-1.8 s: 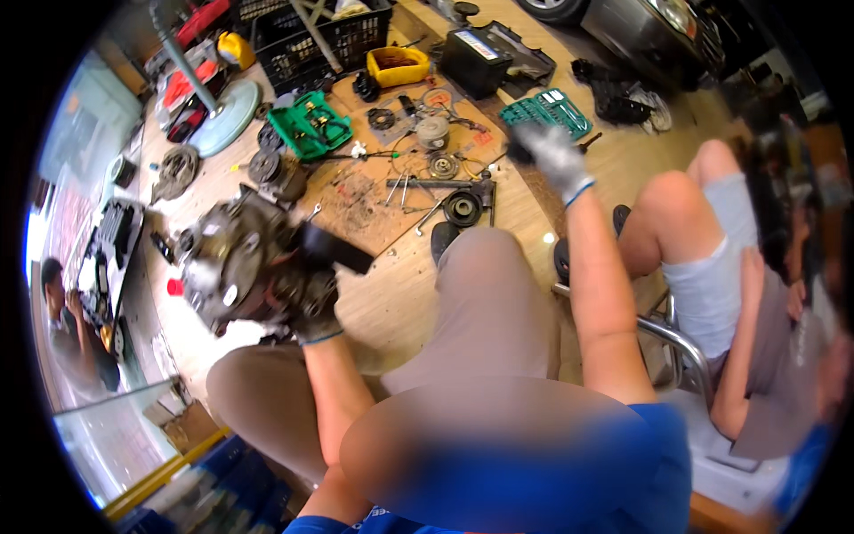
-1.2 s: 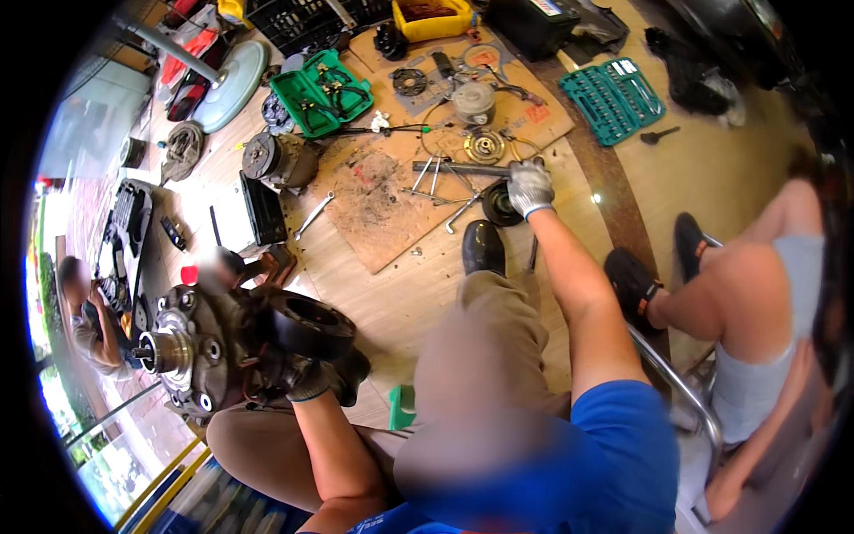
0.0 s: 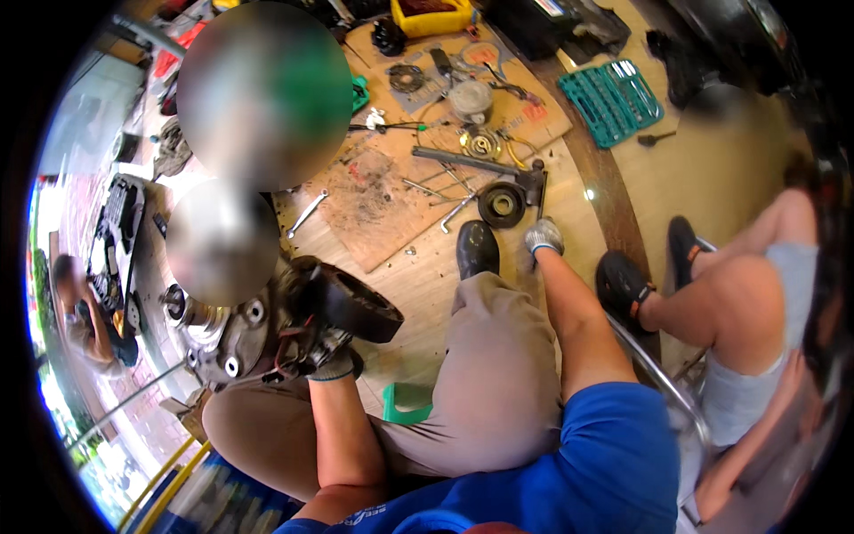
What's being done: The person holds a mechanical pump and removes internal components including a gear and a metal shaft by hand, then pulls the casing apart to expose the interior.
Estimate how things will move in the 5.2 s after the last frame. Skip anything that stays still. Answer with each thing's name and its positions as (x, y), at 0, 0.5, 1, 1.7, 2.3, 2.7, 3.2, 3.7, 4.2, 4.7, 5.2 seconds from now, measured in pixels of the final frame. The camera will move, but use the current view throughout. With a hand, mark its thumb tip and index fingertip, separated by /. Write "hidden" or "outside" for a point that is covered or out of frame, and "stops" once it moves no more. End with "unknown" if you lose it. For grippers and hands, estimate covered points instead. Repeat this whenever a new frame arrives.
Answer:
metal compressor pump body with shaft: (251, 327) (310, 272) (286, 290) (270, 358) (320, 292) (336, 264) (343, 269) (318, 286) (297, 313) (309, 290) (332, 261)
metal pump front housing cover: (213, 324) (296, 220) (261, 238) (233, 359) (297, 271) (321, 228) (338, 237) (311, 256) (273, 300) (285, 265) (318, 221)
black ring-shaped clutch coil: (354, 302) (404, 260) (388, 312) (353, 427) (408, 357) (420, 325) (427, 332) (408, 346) (381, 378) (388, 349) (418, 319)
long dark metal bar: (542, 203) (568, 308) hidden (187, 530) (184, 504) (161, 517) (172, 488) (179, 507) (182, 505) (154, 514) (153, 518)
left hand: (281, 304)/(285, 276) (324, 276)/(305, 226) (335, 285)/(252, 241) (245, 367)/(228, 311) (257, 279)/(267, 243) (277, 267)/(293, 225) (281, 265)/(293, 225) (268, 289)/(279, 236) (258, 292)/(242, 282) (260, 280)/(262, 251) (275, 267)/(288, 221)
right hand: (530, 229)/(536, 230) (591, 223)/(599, 200) (336, 526)/(220, 528) (307, 532)/(197, 503) (313, 498)/(195, 474) (318, 478)/(194, 450) (327, 492)/(209, 458) (326, 484)/(226, 452) (313, 496)/(225, 454) (311, 517)/(220, 492) (302, 487)/(221, 444)

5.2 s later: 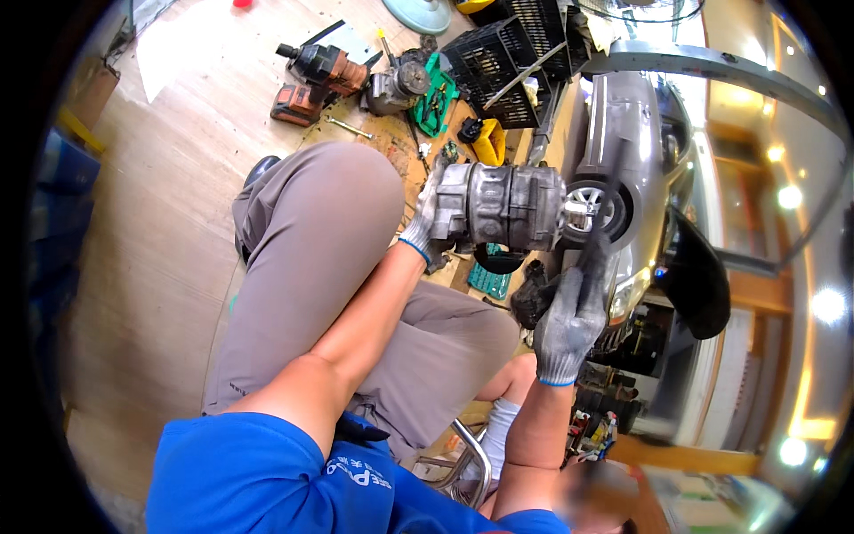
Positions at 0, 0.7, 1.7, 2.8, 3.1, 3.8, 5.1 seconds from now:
metal compressor pump body with shaft: (486, 206) (482, 195) (426, 169) (414, 161) (423, 175) (451, 201) (447, 199)
metal pump front housing cover: (538, 208) (523, 187) (462, 150) (452, 141) (453, 158) (483, 189) (493, 192)
black ring-shaped clutch coil: (499, 258) (506, 259) (457, 241) (446, 234) (452, 246) (468, 265) (457, 271)
long dark metal bar: (607, 200) (584, 240) (565, 238) (535, 236) (564, 229) (560, 208) (496, 198)
left hand: (435, 159)/(481, 169) (507, 221)/(517, 181) (426, 161)/(448, 163) (416, 160)/(435, 160) (430, 163)/(450, 154) (479, 227)/(481, 173) (479, 219)/(484, 181)
right hand: (549, 266)/(567, 229) (554, 286)/(566, 263) (535, 280)/(540, 258) (510, 275)/(506, 259) (532, 288)/(553, 259) (530, 268)/(549, 238) (503, 286)/(521, 254)

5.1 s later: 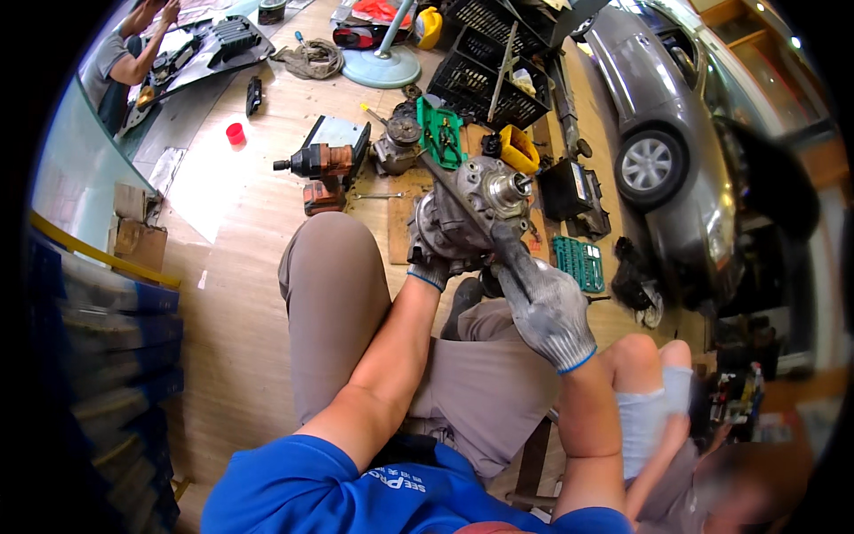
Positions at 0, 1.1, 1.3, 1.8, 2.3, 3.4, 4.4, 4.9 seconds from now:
metal compressor pump body with shaft: (456, 220) (407, 209) (374, 207) (441, 230) (490, 230) stops
metal pump front housing cover: (494, 195) (403, 185) (366, 181) (462, 207) (537, 208) (538, 203) (539, 209) (543, 210)
black ring-shaped clutch coil: (494, 280) (503, 257) (452, 257) (532, 258) (536, 281) (534, 269) (526, 274) (513, 278)
long dark metal bar: (460, 200) (525, 305) (503, 315) (522, 296) stops
left hand: (492, 224)/(482, 189) (409, 199)/(428, 186) (384, 211)/(401, 204) (417, 209)/(449, 197) (512, 235)/(513, 201) stops
right hand: (511, 276)/(511, 239) (520, 324)/(520, 327) (489, 329)/(490, 332) (540, 267)/(543, 261) (540, 247)/(586, 173) (535, 227)/(586, 181) (549, 241)/(586, 183) (552, 228)/(589, 181)

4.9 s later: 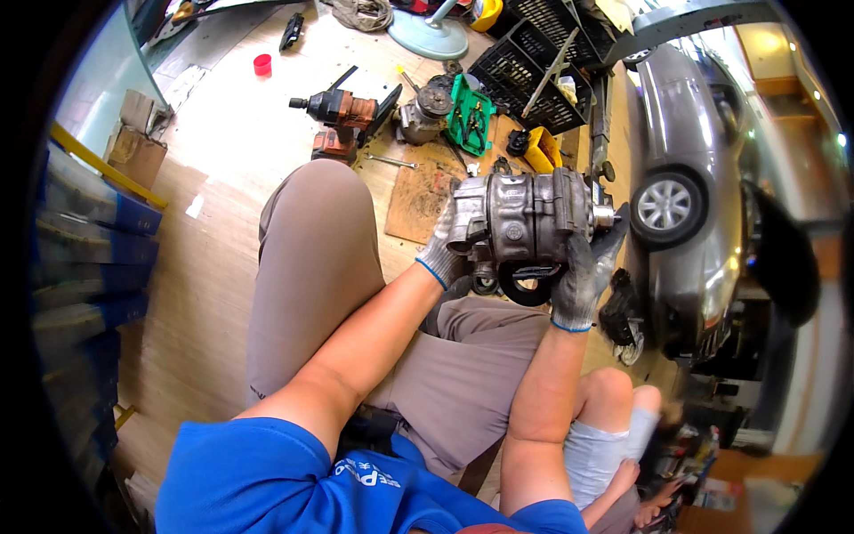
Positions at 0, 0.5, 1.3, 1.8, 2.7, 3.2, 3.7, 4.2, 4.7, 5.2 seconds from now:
metal compressor pump body with shaft: (500, 218) (488, 214) (470, 204) (461, 199) (379, 148) (445, 182) (477, 214) (466, 216) (475, 211) (488, 222)
metal pump front housing cover: (564, 215) (586, 216) (599, 218) (595, 211) (467, 204) hidden hidden hidden hidden hidden
black ring-shaped clutch coil: (528, 282) (542, 275) (541, 271) (531, 262) (423, 240) (422, 260) stops
left hand: (520, 227)/(531, 198) (511, 241)/(526, 201) (505, 226)/(514, 183) (493, 222)/(494, 180) (378, 149)/(405, 139) (415, 178)/(437, 172) (501, 233)/(509, 194) (501, 235)/(503, 199) (442, 188)/(476, 181) (441, 179)/(492, 184)
right hand: (571, 236)/(619, 197) (600, 237)/(646, 205) (622, 237)/(650, 203) (649, 230)/(633, 189) (495, 212)/(470, 190) (479, 212)/(469, 209) (600, 214)/(596, 209) (561, 218)/(562, 206) (567, 191)/(567, 194) (565, 209)/(567, 206)

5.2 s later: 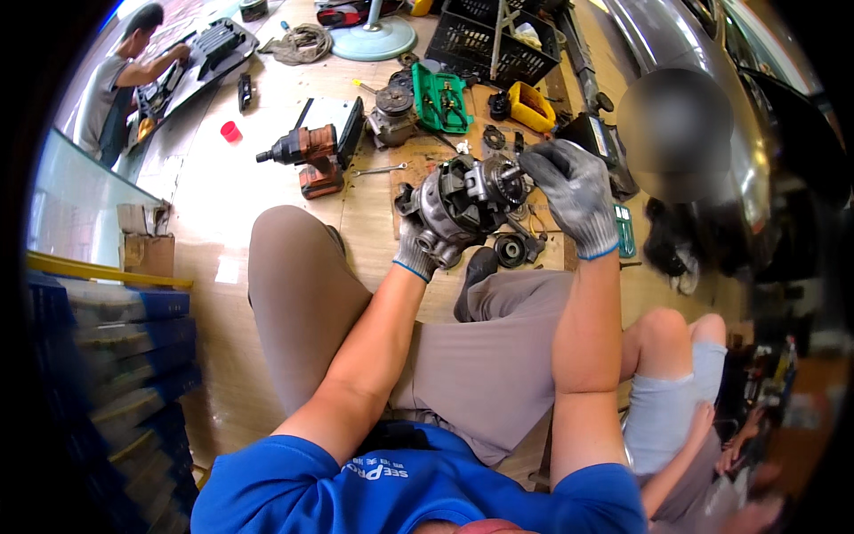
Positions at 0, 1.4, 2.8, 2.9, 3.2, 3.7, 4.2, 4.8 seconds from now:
metal compressor pump body with shaft: (460, 200) (466, 204) (465, 204) (462, 204) (457, 206) (459, 212) (454, 214) (448, 217)
left hand: (406, 174)/(461, 160) (398, 173)/(445, 153) (494, 220)/(492, 199) (492, 223)/(490, 202) (481, 214)/(480, 207) (491, 215)/(490, 213) (484, 212)/(481, 204) (479, 228)/(474, 220)
right hand: (524, 160)/(530, 155) (536, 188)/(551, 191) (499, 139)/(516, 153) (490, 134)/(518, 158) (492, 148)/(490, 149) (500, 147)/(489, 151) (478, 157)/(479, 150) (481, 178)/(473, 162)

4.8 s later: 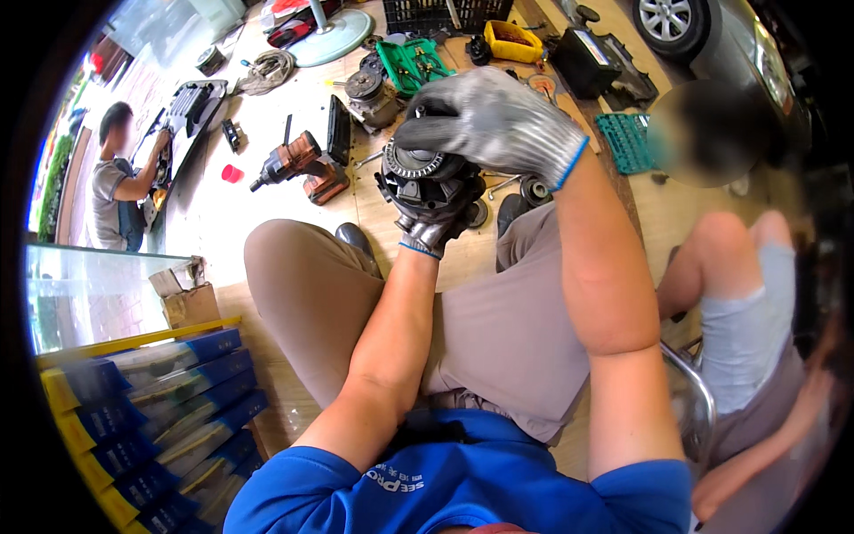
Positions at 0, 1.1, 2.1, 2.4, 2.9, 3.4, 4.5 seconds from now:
metal compressor pump body with shaft: (427, 180) (424, 162) (401, 175) (403, 172) (404, 170) (390, 174) (403, 165)
left hand: (474, 179)/(469, 173) (408, 155)/(424, 122) (363, 161)/(399, 121) (353, 159)/(394, 121) (346, 172)/(383, 125) (347, 153)/(410, 118) (414, 141)/(424, 120)
right hand: (426, 129)/(414, 116) (469, 115)/(457, 95) (444, 173)/(415, 152) (466, 145)/(445, 123) (472, 127)/(482, 120) (465, 143)/(461, 123) (474, 137)/(458, 89)

